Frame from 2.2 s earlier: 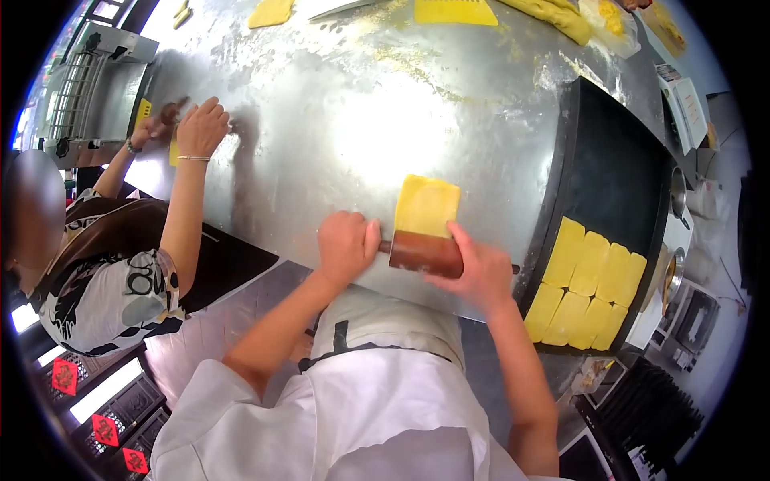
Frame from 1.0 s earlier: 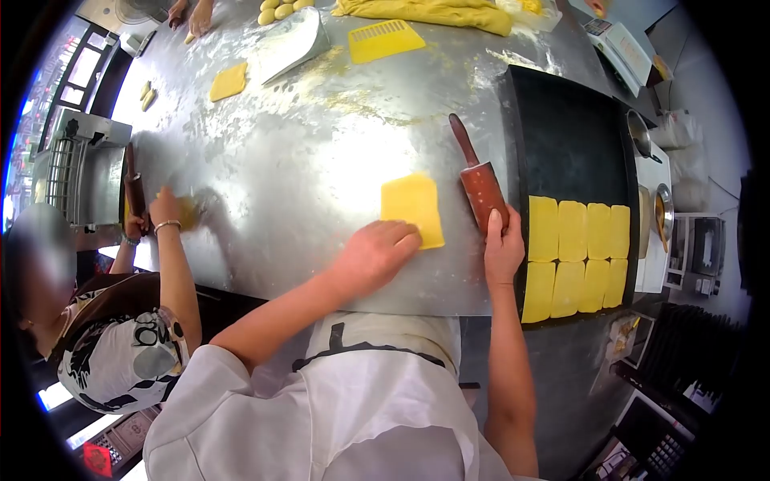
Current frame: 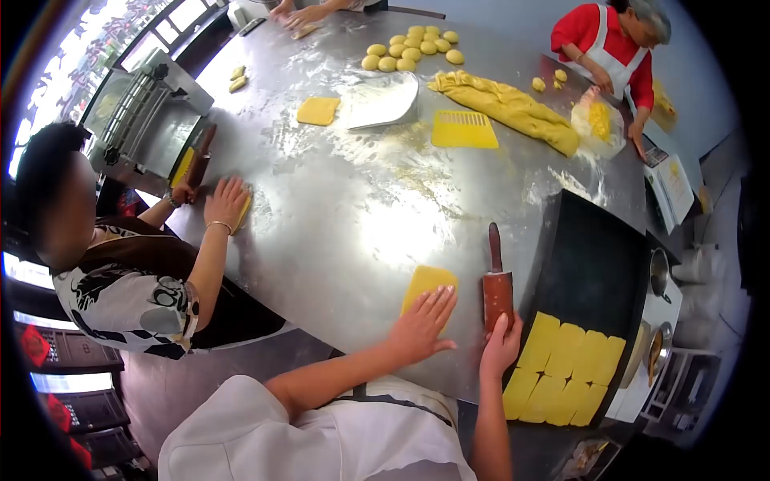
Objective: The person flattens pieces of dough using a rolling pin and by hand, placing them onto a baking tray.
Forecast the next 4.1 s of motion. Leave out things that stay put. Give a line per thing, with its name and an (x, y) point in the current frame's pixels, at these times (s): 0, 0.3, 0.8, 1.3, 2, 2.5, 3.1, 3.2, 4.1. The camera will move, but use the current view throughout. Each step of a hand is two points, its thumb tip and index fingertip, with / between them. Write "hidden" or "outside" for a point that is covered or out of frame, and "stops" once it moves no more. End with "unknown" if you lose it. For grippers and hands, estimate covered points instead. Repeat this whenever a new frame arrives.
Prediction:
wooden rolling pin: (497, 301) (498, 301) (497, 298) (498, 299) (493, 295) (491, 293) (462, 297) (431, 311) (432, 317)
left hand: (456, 345)/(452, 295) (439, 307)/(446, 274) (445, 284)/(451, 277) (470, 319)/(463, 270) (466, 326)/(458, 278) (462, 332)/(456, 284) (389, 278)/(387, 254) (381, 273)/(380, 270) (392, 290)/(381, 300)
right hand: (503, 316)/(507, 311) (505, 315)/(507, 310) (503, 314)/(504, 311) (506, 313)/(505, 309) (503, 310)/(505, 304) (490, 308)/(506, 302) (462, 320)/(485, 291) (438, 331)/(454, 294) (436, 326)/(464, 292)

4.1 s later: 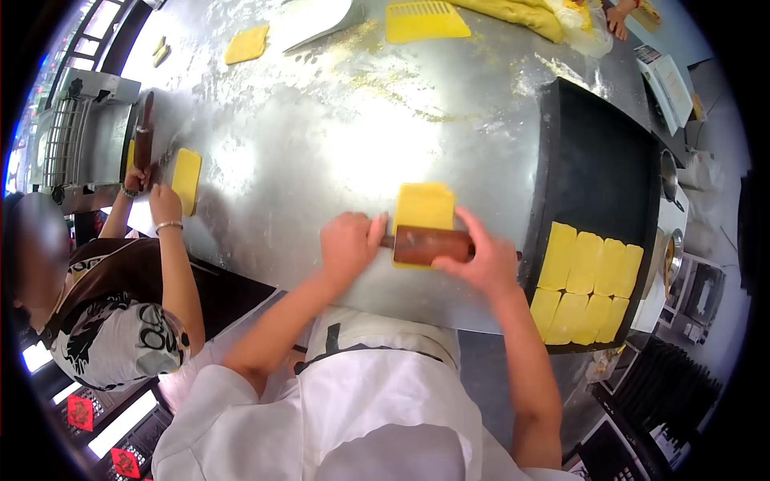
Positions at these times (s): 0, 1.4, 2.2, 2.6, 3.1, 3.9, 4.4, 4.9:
wooden rolling pin: (431, 247) (504, 180) stops
flat yellow dough sheet: (423, 222) (418, 227) (422, 226) (422, 226) (457, 251) (574, 193) (567, 191) (567, 191)
left hand: (377, 223)/(367, 237) (413, 190)/(419, 169) (418, 178)/(421, 165) (423, 200)/(426, 186) (462, 250)/(463, 235) (581, 171)/(577, 159) (576, 168)/(571, 158) (568, 162)/(572, 152)
right hand: (437, 258)/(464, 211) (444, 228)/(470, 224) (437, 262)/(462, 259) (459, 256)/(467, 255) (448, 267)/(451, 244) (579, 212)/(576, 216) (584, 213)/(585, 220) (585, 216)/(588, 221)

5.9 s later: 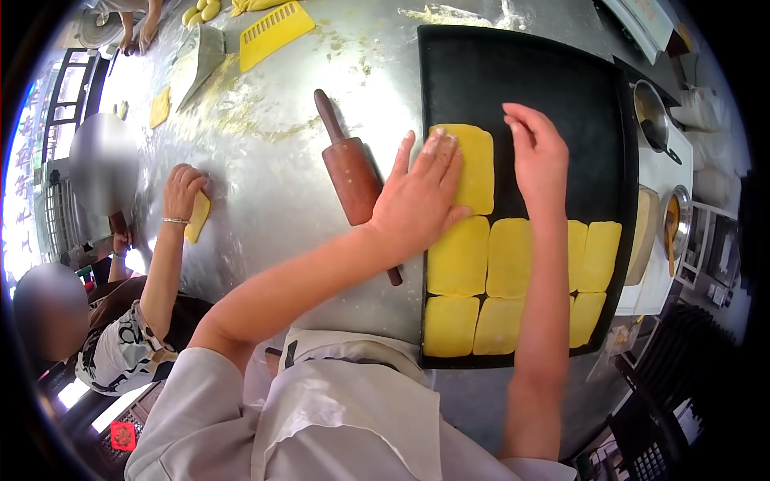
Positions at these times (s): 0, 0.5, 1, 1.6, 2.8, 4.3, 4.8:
wooden rolling pin: (354, 180) (354, 180) (354, 180) (353, 192) (302, 226) (288, 235) (269, 255)
flat yellow dough sheet: (197, 215) (197, 215) (197, 215) (208, 202) (263, 243) stops
left hand: (471, 212)/(454, 148) (419, 252)/(430, 218) (266, 266)/(266, 251) (185, 215)/(185, 218) (230, 233)/(227, 204) (203, 221)/(188, 204) (226, 234)/(228, 252)
right hand: (510, 124)/(503, 109) (528, 146)/(517, 135) (414, 204)/(425, 177) (372, 226)/(369, 186) (286, 257)/(316, 233) (297, 266)/(300, 218) (270, 274)/(273, 229)

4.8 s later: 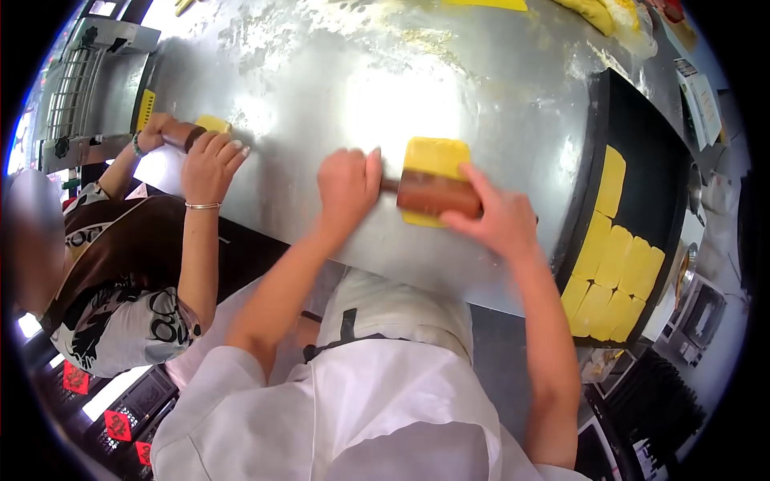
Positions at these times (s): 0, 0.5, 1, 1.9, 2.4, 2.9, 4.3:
wooden rolling pin: (438, 196) (472, 171) (552, 168) (549, 188) (506, 185) (511, 213) (555, 143)
flat yellow dough sheet: (436, 179) (436, 179) (439, 191) (466, 198) stops
left hand: (379, 154)/(365, 178) (391, 116)/(382, 115) (444, 169)/(438, 155) (486, 181)/(496, 152) (446, 175)/(429, 130) (426, 181)/(405, 147) (469, 177)/(469, 162)
right hand: (445, 217)/(464, 168) (494, 175)/(506, 157) (570, 190)/(560, 189) (565, 209)/(558, 202) (504, 210)/(509, 190) (512, 239)/(519, 220) (551, 216)/(577, 188)

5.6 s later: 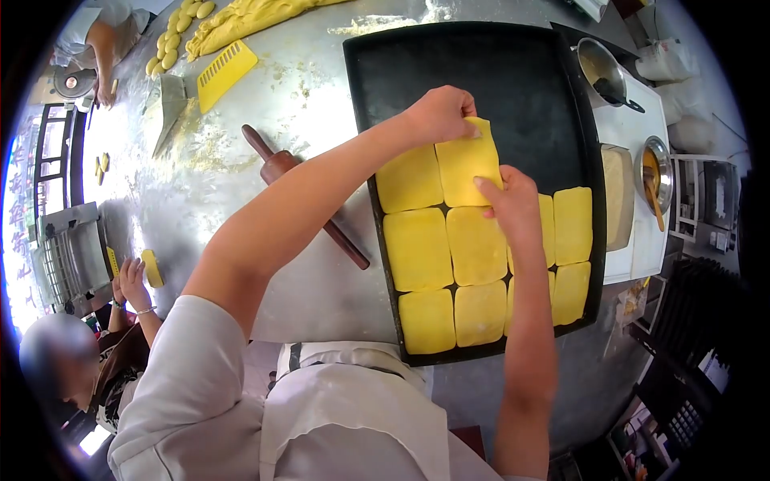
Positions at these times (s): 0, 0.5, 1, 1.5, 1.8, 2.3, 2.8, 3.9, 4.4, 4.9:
wooden rolling pin: (292, 184) (292, 184) (292, 184) (292, 184) (292, 184) (292, 184) (292, 184) (309, 189) (304, 173) (310, 166)
left hand: (475, 134)/(466, 125) (471, 127)/(470, 119) (462, 175)/(470, 136) (460, 198)/(460, 144) (441, 239)/(454, 189) (438, 238)/(454, 195) (443, 240)/(453, 194) (127, 162)/(124, 159) (103, 166)/(110, 179) (106, 163)/(104, 171)
right hand: (478, 178)/(480, 180) (497, 189)/(506, 184) (509, 166)/(508, 158) (503, 127)/(496, 119) (511, 167)/(512, 156) (490, 198)/(503, 166) (481, 178)/(482, 161) (311, 209)/(308, 175) (297, 194)/(309, 166) (293, 194)/(320, 162)

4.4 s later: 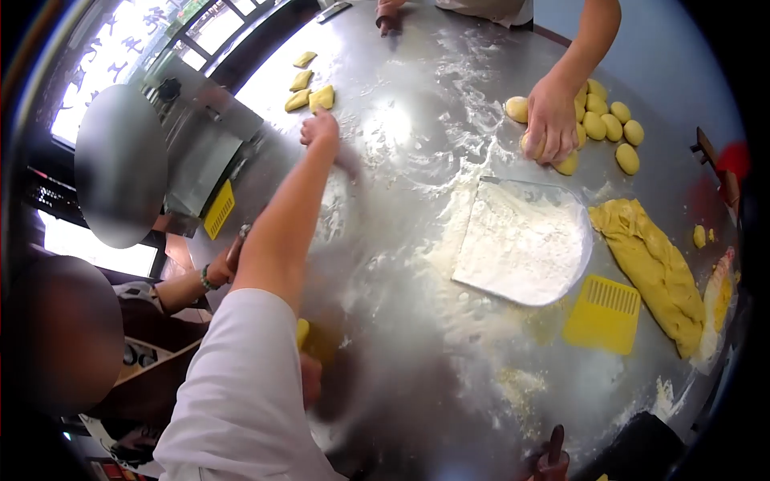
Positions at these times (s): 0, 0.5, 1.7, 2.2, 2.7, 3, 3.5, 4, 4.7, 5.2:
wooden rolling pin: (553, 467) (561, 464) (554, 465) outside outside outside outside outside outside outside
small folded yellow dough piece: (321, 99) (322, 99) (525, 300) outside outside outside outside (460, 476) (445, 476) (445, 476)
left hand: (319, 104)/(308, 124) (321, 100)/(308, 103) (515, 309)/(518, 286) outside outside outside/(495, 480) outside/(469, 479) outside outside (427, 469)/(409, 464)
right hand: (536, 474)/(567, 480) (535, 474)/(571, 478) (539, 474)/(572, 474) outside outside outside outside outside outside outside

